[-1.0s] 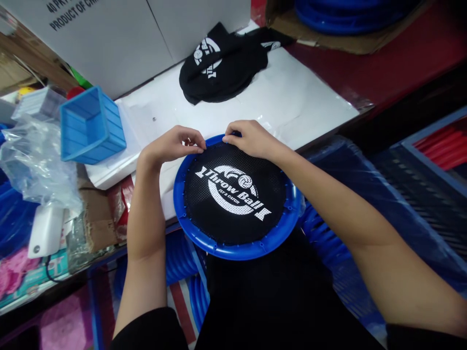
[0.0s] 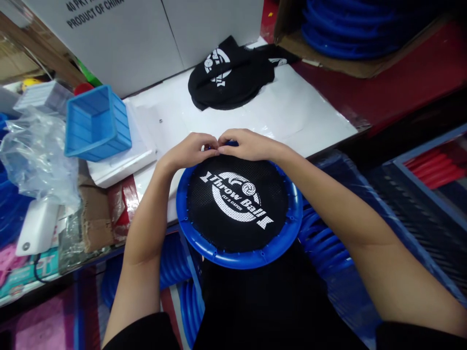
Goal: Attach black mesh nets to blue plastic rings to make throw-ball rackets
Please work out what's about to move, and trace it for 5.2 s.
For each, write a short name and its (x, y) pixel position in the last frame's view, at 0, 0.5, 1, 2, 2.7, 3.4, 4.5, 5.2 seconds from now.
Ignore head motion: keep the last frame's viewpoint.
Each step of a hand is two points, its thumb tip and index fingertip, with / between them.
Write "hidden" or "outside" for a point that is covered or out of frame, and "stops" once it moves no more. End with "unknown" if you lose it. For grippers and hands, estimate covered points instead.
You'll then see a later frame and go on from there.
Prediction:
left hand: (219, 153)/(218, 155) (218, 149)/(218, 151) (205, 162)/(201, 162) (199, 160)/(197, 162) (207, 158)/(205, 155) (208, 152)/(208, 155) (208, 152)/(209, 153) (203, 164)/(205, 163)
right hand: (219, 150)/(218, 152) (219, 145)/(219, 148) (217, 144)/(216, 147) (204, 151)/(203, 154) (207, 148)/(207, 153) (211, 150)/(212, 153) (217, 156)/(213, 157) (216, 153)/(210, 155)

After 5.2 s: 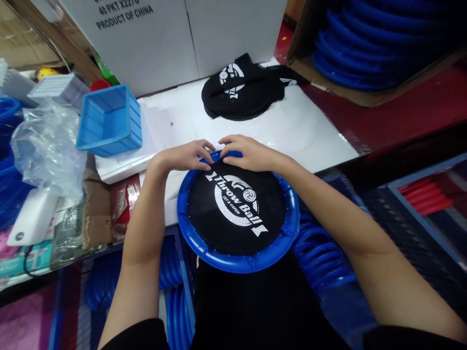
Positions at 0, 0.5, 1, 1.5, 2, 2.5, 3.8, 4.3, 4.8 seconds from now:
blue ring with black Throw Ball mesh net: (238, 209) (229, 187) (228, 179) (227, 180) (227, 180) (227, 179) (228, 185) (213, 162) (219, 164)
left hand: (210, 169)/(213, 169) (215, 151)/(214, 137) (212, 149)/(206, 125) (210, 152)/(205, 129) (213, 145)/(212, 137) (203, 143)/(203, 143) (212, 145)/(212, 130) (187, 130)/(180, 125) unknown
right hand: (224, 161)/(218, 162) (224, 144)/(221, 146) (238, 121)/(236, 114) (239, 121)/(235, 117) (239, 121)/(234, 118) (239, 121)/(234, 119) (236, 92)/(229, 88) (280, 43)/(265, 40) unknown

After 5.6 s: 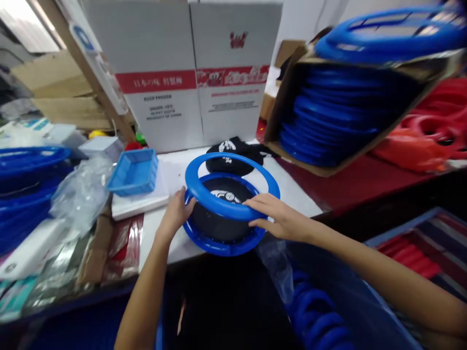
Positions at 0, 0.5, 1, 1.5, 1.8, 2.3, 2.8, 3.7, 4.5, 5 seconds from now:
blue ring with black Throw Ball mesh net: (225, 214) (229, 225) (231, 231) (224, 240) (224, 240) (222, 236) (218, 232) (213, 225) (214, 223) (217, 226)
blue plastic cover ring: (232, 186) (229, 219) (234, 203) (230, 228) (225, 232) (224, 231) (219, 227) (213, 225) (214, 223) (217, 226)
left hand: (194, 199)/(193, 196) (212, 271)/(208, 256) (260, 262)/(227, 233) (258, 270)/(226, 239) (256, 270)/(221, 234) (250, 263)/(213, 224) (237, 273)/(212, 245) (211, 261)/(207, 264) (211, 273)/(200, 262) (211, 277)/(199, 269)
right hand: (250, 224)/(241, 208) (249, 265)/(231, 244) (283, 248)/(265, 219) (278, 269)/(253, 239) (274, 272)/(250, 242) (271, 269)/(249, 239) (256, 272)/(236, 251) (234, 275)/(217, 268) (252, 257)/(250, 248) (253, 259)/(251, 249)

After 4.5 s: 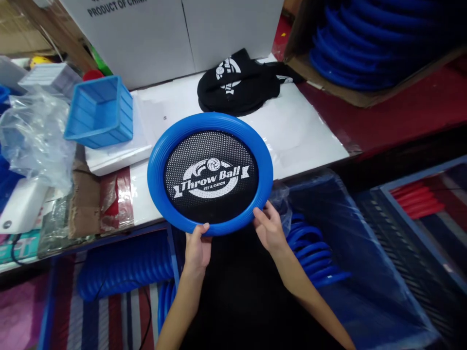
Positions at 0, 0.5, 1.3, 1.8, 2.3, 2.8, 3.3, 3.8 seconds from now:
blue ring with black Throw Ball mesh net: (210, 174) (214, 177) (235, 235) (239, 233) (239, 236) (249, 245) (255, 240) (239, 230)
blue plastic cover ring: (210, 174) (214, 177) (235, 232) (239, 230) (239, 230) (249, 237) (255, 236) (239, 227)
left hand: (208, 222)/(198, 213) (209, 226)/(197, 218) (197, 247)/(210, 236) (228, 250)/(236, 227) (203, 245)/(205, 226) (229, 257)/(231, 233) (236, 258)/(232, 232) (200, 248)/(199, 221)
right hand: (252, 207)/(251, 197) (254, 209)/(252, 198) (256, 246)/(244, 228) (247, 251)/(242, 230) (271, 240)/(262, 226) (263, 269)/(253, 232) (249, 254)/(247, 236) (273, 232)/(268, 221)

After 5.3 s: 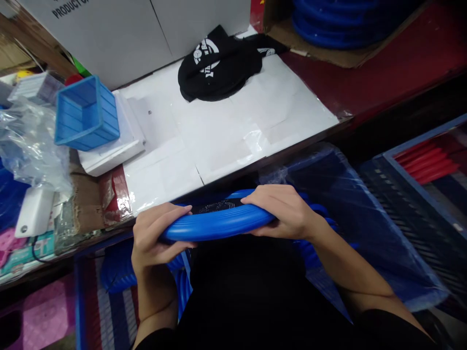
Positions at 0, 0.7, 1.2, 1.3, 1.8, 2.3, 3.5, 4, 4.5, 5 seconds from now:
blue ring with black Throw Ball mesh net: (223, 214) (223, 219) hidden hidden (183, 54) (194, 86) (195, 132) (203, 123) (214, 121) (234, 122)
blue plastic cover ring: (223, 211) (223, 216) hidden hidden (182, 46) (192, 76) (195, 127) (203, 120) (214, 118) (234, 117)
left hand: (199, 245)/(193, 210) (201, 247)/(195, 220) unknown
right hand: (240, 230)/(235, 204) (247, 244)/(239, 215) unknown

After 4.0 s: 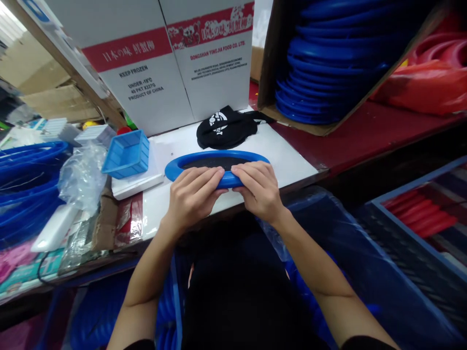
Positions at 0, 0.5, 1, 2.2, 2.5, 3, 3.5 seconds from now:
blue ring with black Throw Ball mesh net: (217, 168) (224, 166) (237, 170) (266, 178) (249, 167) (238, 182) (253, 168)
blue plastic cover ring: (217, 166) (224, 164) (237, 167) (266, 174) (249, 165) (238, 178) (254, 165)
left hand: (224, 190)/(229, 173) (201, 186)/(198, 166) (235, 190)/(239, 174) (249, 203)/(243, 177) (205, 167)/(205, 155) (220, 187)/(236, 184) (200, 176)/(192, 162)
right hand: (232, 186)/(223, 171) (265, 185)/(262, 169) (243, 191)/(244, 171) (291, 199)/(304, 188) (287, 184)/(302, 166) (274, 184)/(286, 167) (272, 171)/(271, 161)

